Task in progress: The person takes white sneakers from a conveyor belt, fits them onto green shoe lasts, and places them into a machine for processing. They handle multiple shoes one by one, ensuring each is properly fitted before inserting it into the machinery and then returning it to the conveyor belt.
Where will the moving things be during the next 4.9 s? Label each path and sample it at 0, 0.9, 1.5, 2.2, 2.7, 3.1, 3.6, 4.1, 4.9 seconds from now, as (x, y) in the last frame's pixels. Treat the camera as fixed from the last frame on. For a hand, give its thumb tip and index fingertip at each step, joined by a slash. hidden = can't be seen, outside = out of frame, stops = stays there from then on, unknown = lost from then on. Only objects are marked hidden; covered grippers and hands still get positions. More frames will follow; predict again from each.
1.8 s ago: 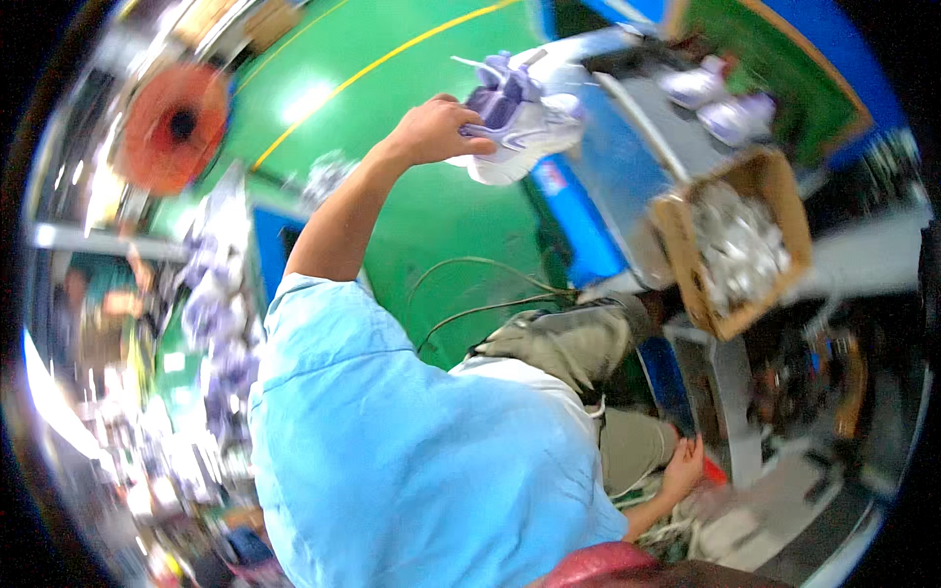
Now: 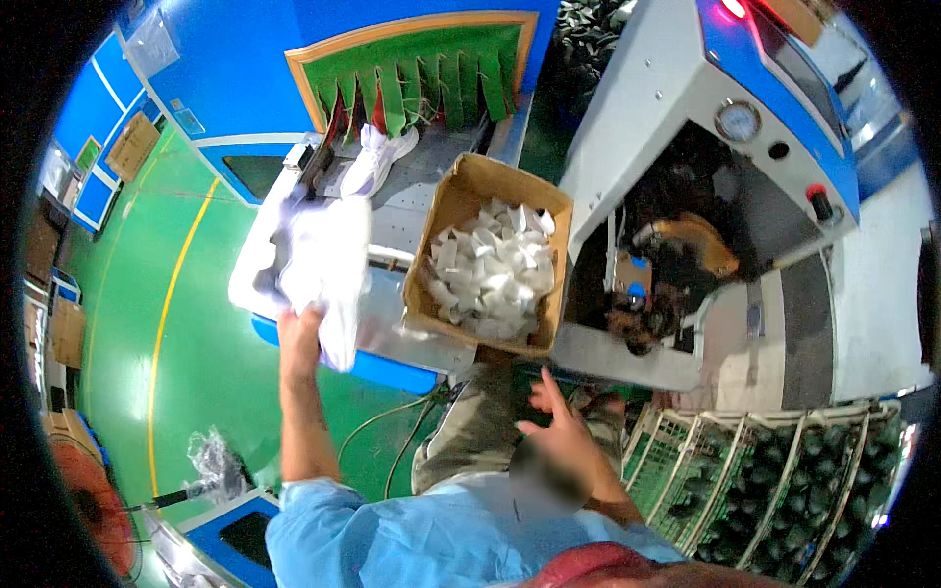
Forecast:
white and lavender sneaker: (324, 272) (610, 478) (655, 435) (706, 305) (715, 298) (708, 410) (598, 484) (588, 473) (395, 318)
green shoe last: hidden (592, 429) (633, 402) hidden hidden (706, 311) (704, 323) (670, 512) hidden
small white plastic insert: hidden hidden (599, 416) (646, 346) hidden hidden hidden hidden hidden
left hand: (336, 298)/(328, 268) (551, 420)/(549, 435) (599, 437)/(602, 415) (646, 360)/(644, 356) (540, 335)/(523, 313) (640, 410)/(653, 391) (588, 487)/(585, 480) (557, 476)/(557, 464) (378, 364)/(391, 329)
right hand: (518, 441)/(533, 385) (618, 472)/(618, 425) (674, 443)/(691, 387) (694, 276)/(716, 232) (707, 277)/(742, 235) (682, 438)/(735, 414) (704, 332)/(688, 309) (646, 523)/(660, 523) (680, 470)/(681, 470)

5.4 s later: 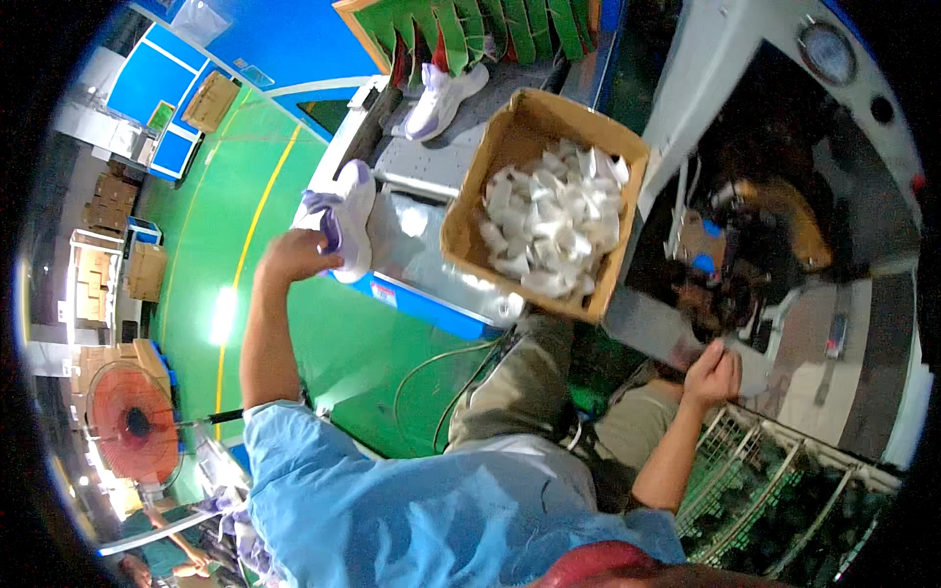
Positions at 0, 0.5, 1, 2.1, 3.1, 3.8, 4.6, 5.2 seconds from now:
white and lavender sneaker: (346, 220) (326, 226) stops
white and lavender sneaker: (443, 98) (446, 107) (407, 287) (600, 477) (772, 297) (759, 372) (590, 487) (633, 478)
green shoe last: hidden hidden hidden hidden hidden (774, 282) (763, 384) (631, 568)
left hand: (339, 245)/(332, 231) (459, 111)/(430, 110) (382, 326)/(407, 272) (576, 441)/(581, 430) (682, 340)/(686, 341) (632, 388)/(645, 368) (557, 490)/(569, 469) (580, 478)/(586, 462)
right hand: (724, 342)/(716, 362) (720, 350)/(712, 367) (593, 387)/(663, 318) (611, 480)/(636, 425) (767, 265)/(809, 216) (750, 385)/(824, 374) (746, 410)/(754, 362) (643, 570)/(634, 576)

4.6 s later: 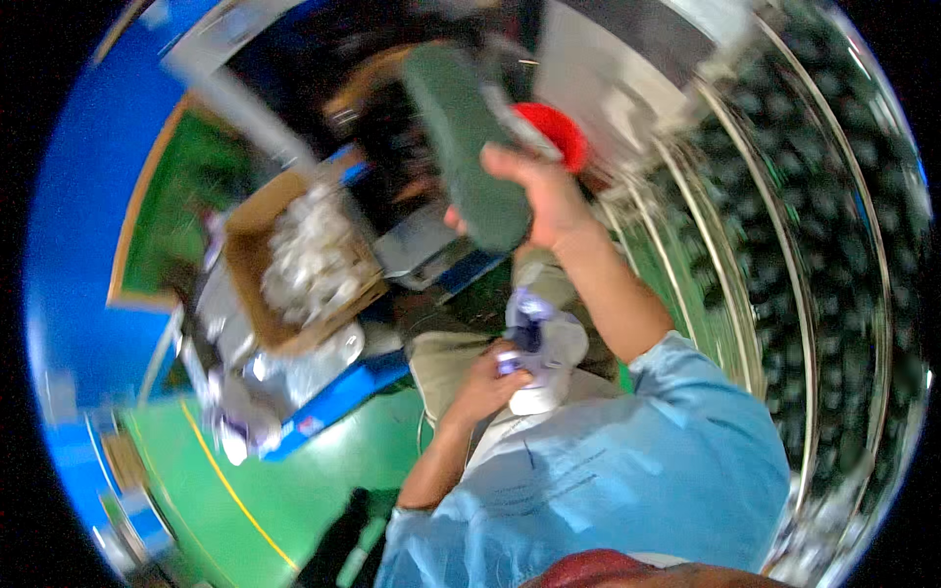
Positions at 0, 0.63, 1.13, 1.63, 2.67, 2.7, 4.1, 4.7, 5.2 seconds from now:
white and lavender sneaker: (235, 412) (235, 412) (235, 412) (235, 412) outside outside hidden hidden hidden
white and lavender sneaker: (544, 350) (551, 314) (418, 387) (240, 403) outside outside hidden hidden hidden
white and lavender sneaker: (231, 217) (231, 217) (231, 217) (231, 217) (231, 217) (231, 217) (296, 403) (473, 285) (488, 313)
green shoe last: (465, 144) (710, 344) hidden hidden hidden hidden hidden hidden hidden
left hand: (532, 381)/(525, 361) (542, 354)/(530, 342) (334, 413)/(335, 409) (270, 430)/(260, 430) outside outside (280, 412)/(270, 404) (453, 304)/(443, 297) (442, 336)/(446, 346)
right hand: (493, 168)/(468, 145) (721, 333)/(724, 344) (704, 294)/(715, 294) (542, 233)/(542, 223) (443, 315)/(431, 306) (451, 314)/(439, 305) (415, 373)/(374, 325) (487, 337)/(507, 232) (512, 314)/(484, 286)

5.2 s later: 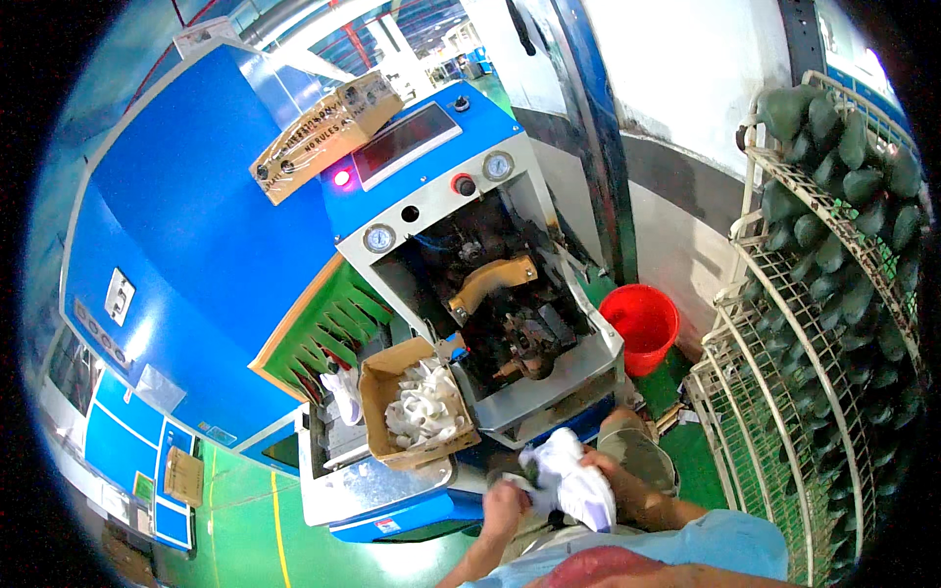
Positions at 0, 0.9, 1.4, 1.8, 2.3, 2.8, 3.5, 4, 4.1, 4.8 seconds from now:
white and lavender sneaker: (570, 478) (548, 379) (534, 299) (548, 330) (559, 410) (567, 371) (540, 312) (518, 301) (513, 298) (601, 458)
green shoe last: (507, 463) (501, 379) hidden hidden hidden (523, 366) hidden hidden hidden (513, 329)
small white plastic insert: hidden (505, 420) (523, 356) (503, 385) hidden hidden hidden hidden hidden hidden
left hand: (514, 485)/(516, 494) (512, 430)/(512, 415) (518, 355)/(533, 343) (494, 392)/(497, 390) (525, 440)/(522, 438) (551, 431)/(554, 415) (554, 358)/(562, 350) (568, 415)/(580, 416) (568, 416)/(580, 417) (554, 446)/(579, 447)
right hand: (570, 474)/(559, 451) (547, 382)/(548, 323) (495, 301)/(494, 251) (530, 336)/(516, 282) (552, 395)/(545, 356) (563, 355)/(563, 312) (498, 317)/(488, 268) (494, 303)/(486, 254) (496, 304)/(488, 253) (575, 414)/(579, 356)

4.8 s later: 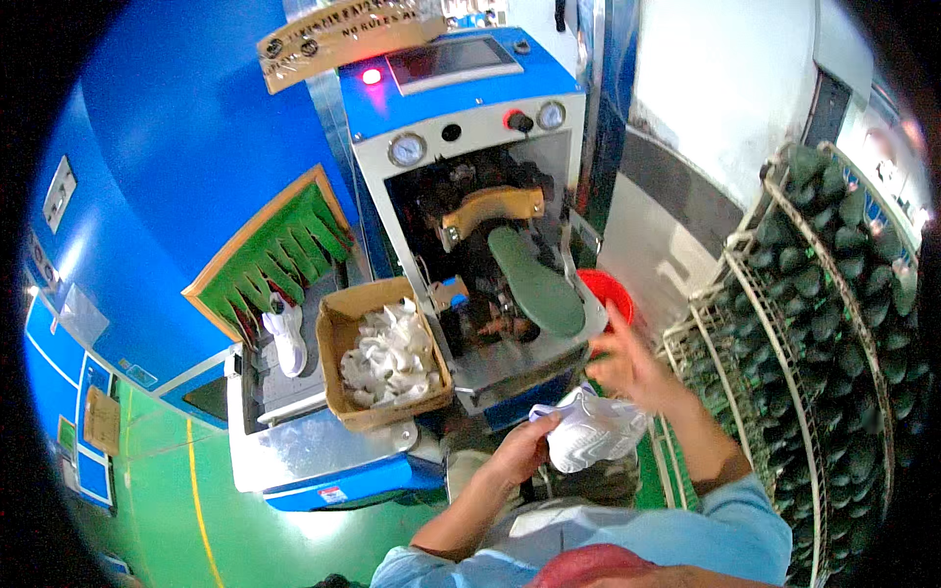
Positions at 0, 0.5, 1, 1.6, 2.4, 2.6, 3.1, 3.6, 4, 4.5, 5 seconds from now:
white and lavender sneaker: (593, 428) (567, 463) (598, 461) (447, 434) (277, 475) stops
white and lavender sneaker: (285, 335) (285, 335) (285, 335) (285, 335) (290, 335) (293, 334) (329, 431) (528, 475) (575, 478) (578, 475) (573, 322)
green shoe last: (535, 282) (609, 358) (744, 514) hidden hidden hidden hidden hidden hidden hidden hidden
green shoe last: (276, 304) hidden hidden hidden (281, 314) (283, 313) (343, 365) (483, 456) (527, 464) (527, 394) (526, 308)
left hand: (550, 412)/(568, 416) (534, 480)/(532, 468) (573, 482)/(559, 474) (379, 484)/(371, 458) (314, 354)/(281, 356) (310, 343)/(282, 347) (337, 445)/(316, 435) (518, 499)/(503, 453) (566, 491)/(565, 493) (535, 471)/(546, 475) (522, 390)/(530, 372)
right hand: (594, 378)/(597, 321) (614, 407)/(630, 363) (739, 512)/(745, 520) (688, 426)/(689, 420) (571, 335)/(582, 344) (572, 336)/(584, 345) (542, 373)/(535, 349) (534, 449)/(492, 439) (539, 473)/(513, 463) (598, 464)/(577, 439) (566, 308)/(571, 244)

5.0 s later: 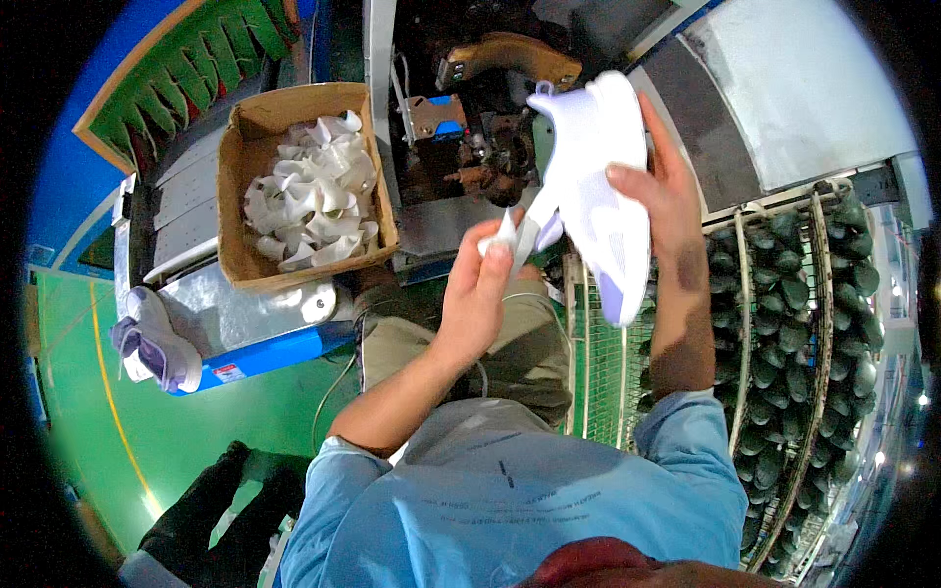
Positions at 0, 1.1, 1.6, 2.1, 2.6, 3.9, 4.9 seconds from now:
white and lavender sneaker: (159, 341) (159, 341) (159, 341) (159, 341) (159, 341) (143, 370) outside
white and lavender sneaker: (600, 191) (557, 114) (547, 349) (515, 363) (523, 360) (175, 351) outside
green shoe last: (543, 144) hidden (550, 159) (552, 192) (638, 455) hidden hidden
left hand: (498, 247)/(510, 227) (423, 247)/(413, 239) (509, 304)/(547, 309) (483, 389)/(476, 367) (481, 387)/(480, 365) (194, 391)/(176, 391) outside
right hand: (605, 171)/(630, 104) (549, 97)/(590, 42) (576, 359)/(583, 298) (558, 257)/(569, 203) (625, 454)/(631, 462) (567, 293)/(567, 281) (445, 294)/(438, 277)

